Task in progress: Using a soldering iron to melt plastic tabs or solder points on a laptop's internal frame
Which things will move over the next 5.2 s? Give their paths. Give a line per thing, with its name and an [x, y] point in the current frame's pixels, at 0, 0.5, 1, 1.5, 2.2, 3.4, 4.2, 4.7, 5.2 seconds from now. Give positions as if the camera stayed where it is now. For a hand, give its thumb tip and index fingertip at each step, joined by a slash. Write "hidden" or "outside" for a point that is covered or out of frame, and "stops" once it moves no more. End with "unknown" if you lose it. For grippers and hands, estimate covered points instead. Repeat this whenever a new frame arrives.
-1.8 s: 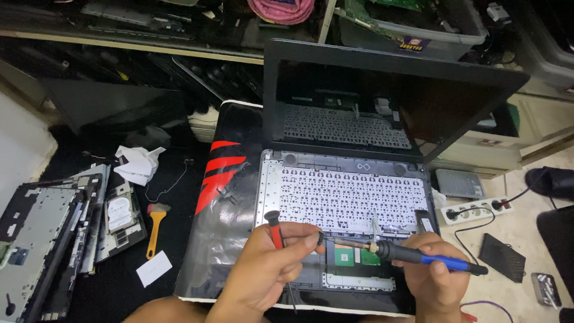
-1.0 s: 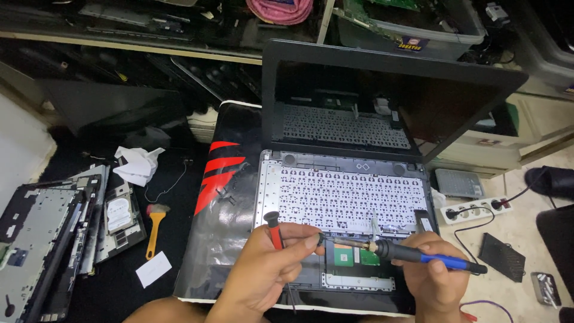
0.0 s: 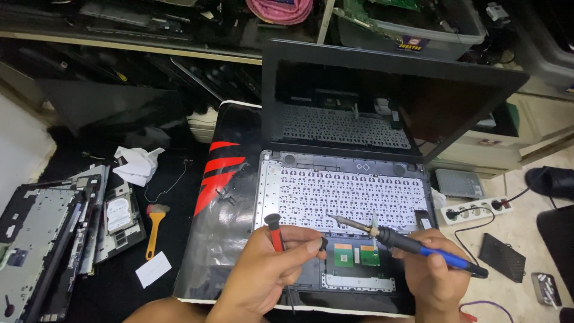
blue and black soldering iron: [407, 244] [409, 256] [405, 260] [403, 260] [403, 258] [407, 246] [413, 242] [401, 257] [395, 261]
red and black screwdriver: [277, 241] [263, 240] [266, 240] [267, 241] [268, 242] [255, 241] [212, 229] [256, 251] [251, 249]
small black plastic piece: [324, 243] [313, 240] [315, 238] [317, 240] [318, 241] [307, 239] [254, 217] [307, 233] [303, 230]
left hand: [311, 248]/[318, 241] [299, 246]/[307, 238] [302, 243]/[310, 235] [303, 245]/[311, 238] [304, 245]/[310, 239] [293, 244]/[300, 236] [245, 223]/[243, 216] [296, 241]/[297, 234] [291, 236]/[290, 230]
right hand: [431, 258]/[425, 242] [430, 273]/[431, 259] [424, 276]/[426, 266] [422, 274]/[425, 264] [422, 272]/[424, 263] [429, 262]/[427, 246] [443, 254]/[430, 238] [420, 273]/[424, 265] [406, 277]/[422, 279]

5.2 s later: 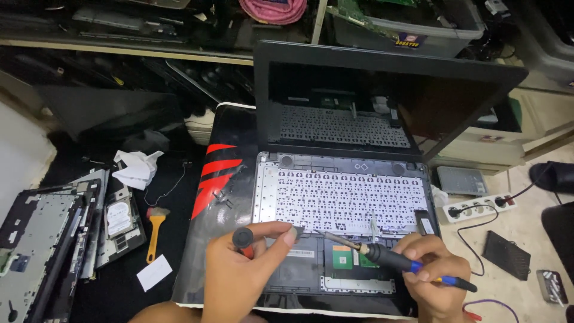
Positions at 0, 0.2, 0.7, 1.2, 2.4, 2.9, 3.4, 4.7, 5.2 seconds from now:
blue and black soldering iron: [395, 260] [402, 245] [401, 190] [399, 192] [395, 198] [392, 200] stops
red and black screwdriver: [248, 251] [220, 230] [217, 224] [197, 219] [278, 184] [286, 187] [287, 189] [289, 189] [292, 190]
small black plastic piece: [298, 231] [256, 215] hidden hidden [243, 226] stops
left hand: [287, 238]/[286, 232] [252, 225]/[249, 217] [232, 227]/[227, 231] [222, 213]/[215, 217] [261, 158]/[275, 195] [275, 161]/[283, 197] [276, 164]/[282, 198] [280, 162]/[286, 198] [283, 163]/[288, 198]
right hand: [406, 277]/[422, 279] [419, 262]/[429, 242] [419, 191]/[416, 184] [417, 191]/[424, 181] [404, 194]/[417, 188] [401, 196]/[413, 189] [401, 196]/[413, 190] [396, 199]/[408, 193] [394, 200]/[408, 195]

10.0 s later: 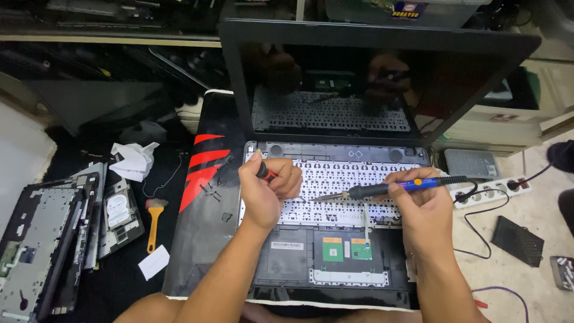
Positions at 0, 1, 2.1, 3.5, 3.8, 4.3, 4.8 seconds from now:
blue and black soldering iron: [387, 188] [407, 183] [430, 203] [429, 202] [429, 206] [431, 216] [419, 212]
red and black screwdriver: [270, 176] [270, 175] [271, 178] [205, 223] [210, 224] [171, 215] [266, 210]
small black plastic piece: [227, 216] [227, 216] [227, 216] hidden hidden [212, 198] [312, 194]
left hand: [257, 148]/[268, 185] [258, 148]/[268, 186] [264, 158]/[273, 193] [216, 228]/[222, 210] [218, 228]/[225, 214] [208, 215]/[207, 205] [304, 210]/[309, 197]
right hand: [388, 185]/[404, 180] [420, 178]/[437, 178] [444, 208]/[449, 200] [442, 203]/[449, 202] [445, 208]/[449, 206] [447, 221]/[449, 215] [440, 226]/[439, 208]

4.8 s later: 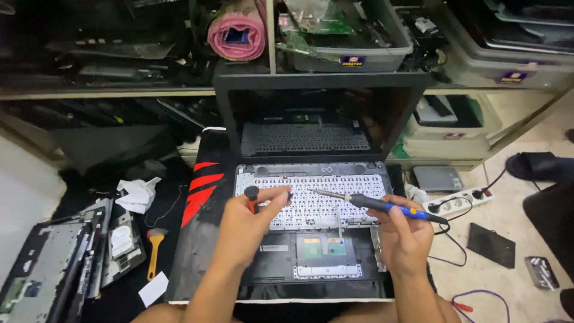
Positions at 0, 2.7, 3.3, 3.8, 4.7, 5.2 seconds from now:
blue and black soldering iron: [378, 205] [347, 245] [374, 245] [391, 246] stops
red and black screwdriver: [252, 204] hidden [260, 265] [280, 262] [287, 263] [287, 263]
small black plastic piece: [290, 193] hidden [296, 247] [317, 245] [325, 247] [326, 247]
right hand: [394, 213]/[393, 200] [366, 256]/[363, 245] [390, 253]/[388, 240] [406, 253]/[405, 240] stops

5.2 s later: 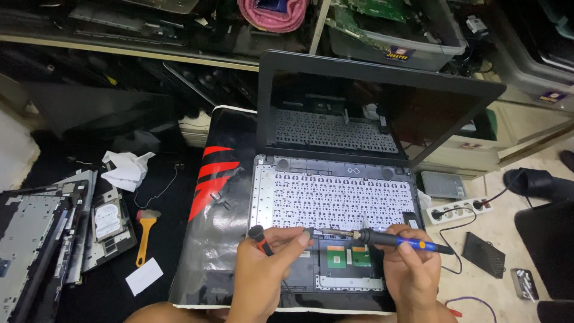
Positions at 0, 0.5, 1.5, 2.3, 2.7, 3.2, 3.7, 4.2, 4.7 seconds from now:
blue and black soldering iron: [384, 239] [384, 238] [384, 238] [385, 236] [385, 235] [385, 231] [384, 231] [385, 230] [381, 222]
red and black screwdriver: [264, 247] [265, 245] [264, 244] [267, 246] [203, 250] [205, 230] [210, 230] [207, 229] [173, 169]
small black plastic piece: [309, 232] [310, 231] [310, 232] [314, 237] [259, 238] [229, 230] [232, 232] hidden hidden
left hand: [302, 240]/[304, 235] [302, 239]/[304, 234] [302, 239]/[304, 235] [305, 243]/[309, 238] [251, 249]/[252, 240] [223, 236]/[218, 237] [225, 237]/[223, 237] [229, 234]/[221, 233] [141, 148]/[178, 189]
right hand: [402, 247]/[402, 235] [403, 246]/[403, 233] [401, 246]/[402, 233] [402, 246]/[403, 234] [403, 244]/[404, 232] [405, 241]/[404, 228] [405, 240]/[403, 227] [405, 239]/[403, 226] [406, 228]/[402, 216]

